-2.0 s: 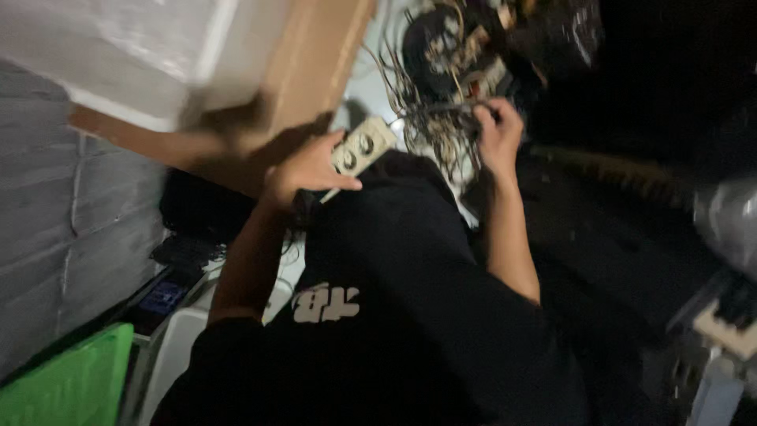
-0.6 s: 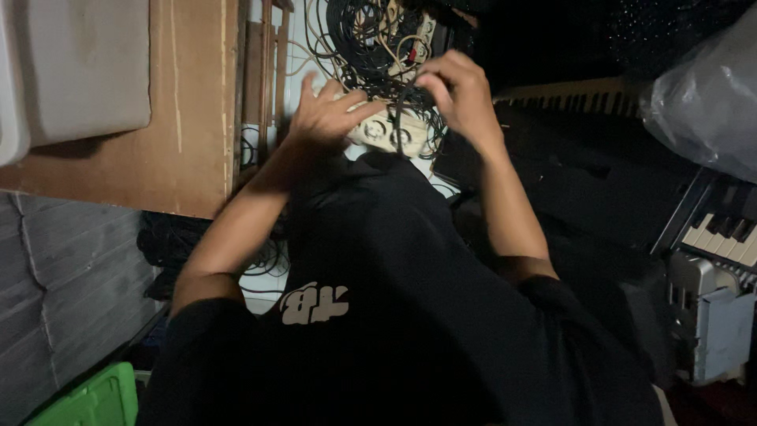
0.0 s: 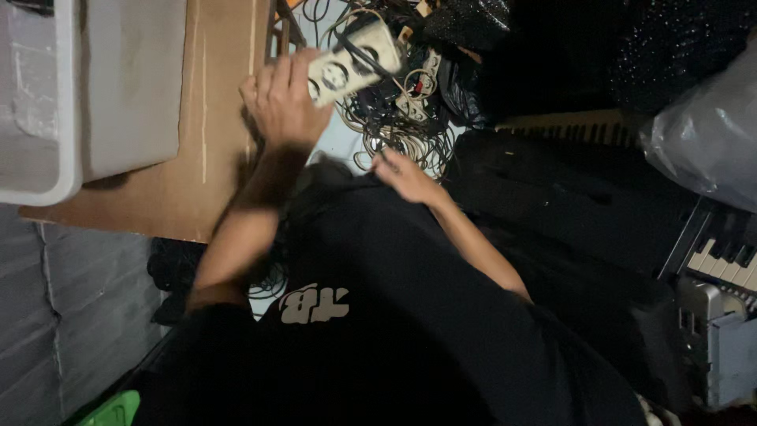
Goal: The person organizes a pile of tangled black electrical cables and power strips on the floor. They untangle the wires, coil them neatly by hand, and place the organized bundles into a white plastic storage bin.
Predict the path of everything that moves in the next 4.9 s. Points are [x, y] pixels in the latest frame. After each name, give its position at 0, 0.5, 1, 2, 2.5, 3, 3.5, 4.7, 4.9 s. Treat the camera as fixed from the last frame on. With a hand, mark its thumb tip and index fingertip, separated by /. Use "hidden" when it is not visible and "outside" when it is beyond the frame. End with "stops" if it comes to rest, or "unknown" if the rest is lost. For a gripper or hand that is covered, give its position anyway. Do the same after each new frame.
white power strip with black cord: [351, 63] [346, 127] [364, 100] [375, 96] [345, 96] [336, 110] [305, 107] [337, 130] [362, 163]
left hand: [327, 87]/[312, 56] [335, 130]/[331, 105] [343, 99]/[333, 81] [342, 95]/[343, 67] [310, 84]/[314, 73] [304, 120]/[286, 93] [276, 123]/[280, 98] [324, 153]/[314, 122] [338, 180]/[340, 140]
right hand: [379, 167]/[376, 167] [427, 92]/[432, 96] [376, 132]/[367, 129] [387, 135]/[384, 148] [423, 129]/[433, 129] [354, 112]/[351, 128] [403, 110]/[408, 113] [374, 115]/[395, 107] [373, 98]/[378, 94]

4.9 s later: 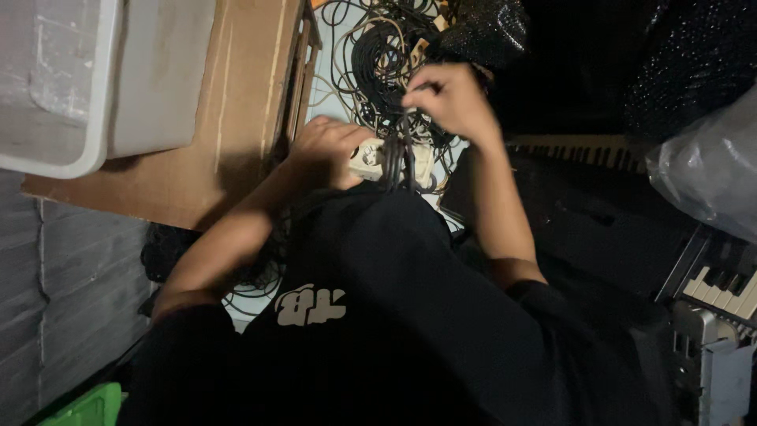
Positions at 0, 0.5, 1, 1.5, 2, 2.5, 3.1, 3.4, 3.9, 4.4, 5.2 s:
white power strip with black cord: [388, 162] [300, 33] [384, 161] [365, 86] [399, 170] [366, 68] [424, 169] [391, 71] [435, 168] [401, 42] [438, 178]
left hand: [361, 177]/[369, 137] [294, 68]/[258, 35] [363, 156]/[362, 135] [356, 109]/[341, 90] [382, 158]/[387, 138] [333, 86]/[327, 61] [403, 139]/[398, 129] [347, 80]/[347, 57] [400, 138]/[408, 130] [372, 72]/[359, 31] [428, 165]/[423, 130]
right hand: [406, 99]/[411, 97] [389, 182]/[390, 198] [419, 88]/[423, 90] [384, 171]/[391, 179] [415, 126]/[439, 134] [405, 169]/[398, 184] [416, 103]/[420, 123] [391, 177]/[387, 181] [446, 93]/[442, 118] [393, 169]/[392, 175] [444, 97]/[426, 126]

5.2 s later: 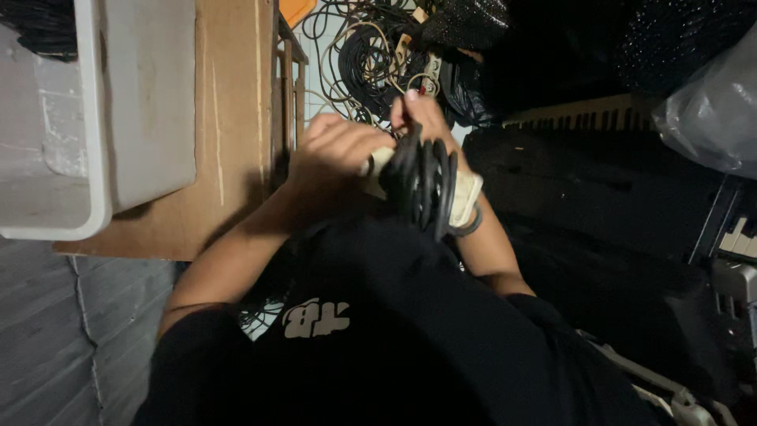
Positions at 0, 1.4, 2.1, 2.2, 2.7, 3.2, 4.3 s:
white power strip with black cord: [419, 185] [368, 60] [421, 167] [422, 160] [343, 51] [402, 180] [355, 97]
left hand: [397, 179]/[386, 145] [332, 70]/[322, 45] [382, 161]/[396, 133] [392, 152]/[398, 127] [307, 80]/[299, 40] [361, 173]/[388, 145] [341, 127]/[323, 107]
right hand: [416, 100]/[404, 131] [394, 167]/[385, 177] [411, 98]/[414, 116] [408, 113]/[405, 130] [398, 172]/[405, 186] [408, 109]/[414, 132] [388, 151]/[390, 159]

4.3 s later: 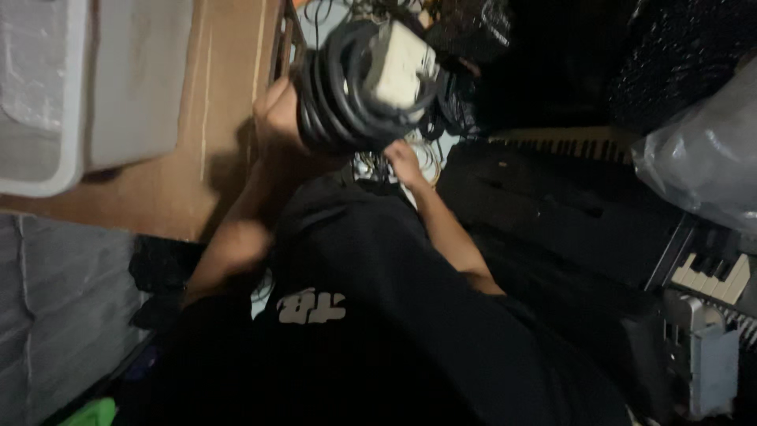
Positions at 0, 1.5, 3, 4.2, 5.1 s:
white power strip with black cord: [361, 85] [245, 117] [200, 97] [190, 99] [193, 107]
left hand: [355, 110]/[339, 87] [226, 134]/[190, 120] [277, 117]/[258, 80] [267, 122]/[261, 120] [268, 143]/[270, 142]
right hand: [381, 146]/[383, 155] [291, 149]/[299, 149] [283, 123]/[269, 103] [349, 116]/[361, 131] [380, 143]/[372, 132]

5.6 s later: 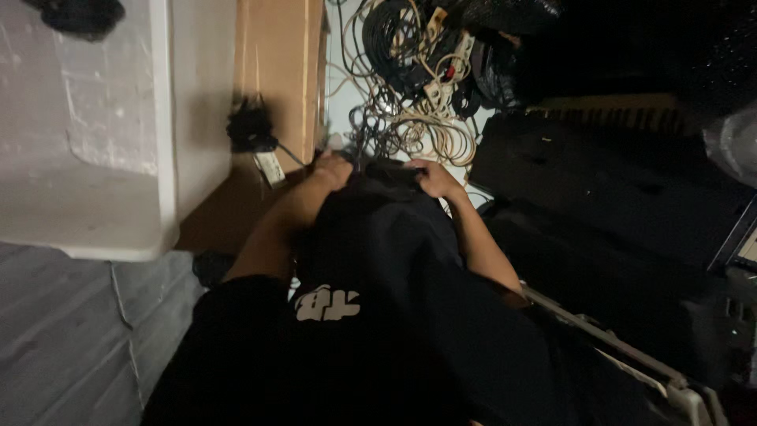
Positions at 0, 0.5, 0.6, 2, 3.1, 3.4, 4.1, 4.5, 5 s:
white power strip with black cord: [254, 133] [253, 135] [253, 133] [250, 134] [250, 139] [246, 139] [271, 153] [271, 154] [258, 143]
left hand: [345, 172]/[345, 170] [376, 171]/[375, 167] [373, 166]/[374, 161] [345, 97]/[345, 92] [352, 113]/[344, 110] [346, 118]/[338, 114] [287, 111]/[272, 109] [278, 95]/[266, 88] [347, 162]/[341, 146]
right hand: [421, 177]/[407, 166] [427, 182]/[417, 180] [423, 183]/[413, 180] [399, 119]/[400, 117] [345, 116]/[347, 102] [382, 119]/[384, 121] [490, 151]/[497, 162] [458, 152]/[460, 157] [418, 141]/[417, 147]

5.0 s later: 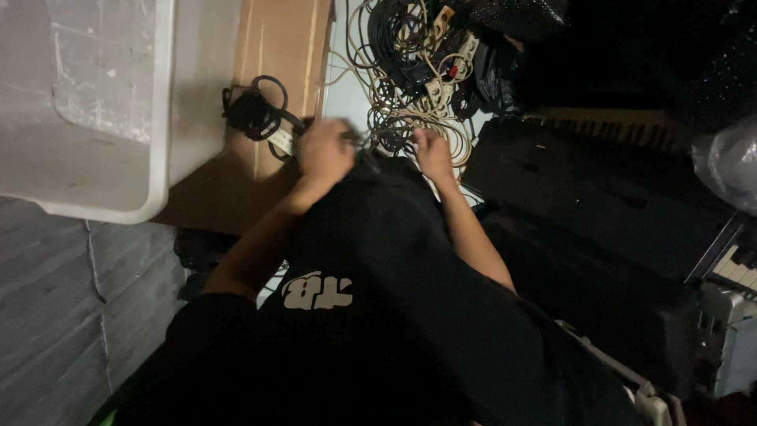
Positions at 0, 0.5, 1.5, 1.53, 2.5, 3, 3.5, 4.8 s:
white power strip with black cord: [257, 116] [259, 117] [304, 94] [306, 93] [369, 145] [362, 159] [367, 146] [374, 42]
left hand: [346, 144]/[342, 127] [294, 125]/[263, 135] [311, 131]/[297, 103] [313, 132]/[298, 101] [329, 187]/[346, 108] [334, 188]/[344, 141] [327, 165]/[349, 127] [326, 53]/[328, 28]
right hand: [419, 130]/[417, 136] [398, 130]/[406, 116] [332, 150]/[328, 95] [334, 153]/[329, 96] [363, 125]/[379, 108] [369, 112]/[405, 91] [389, 71]/[407, 67] [401, 147]/[410, 143]

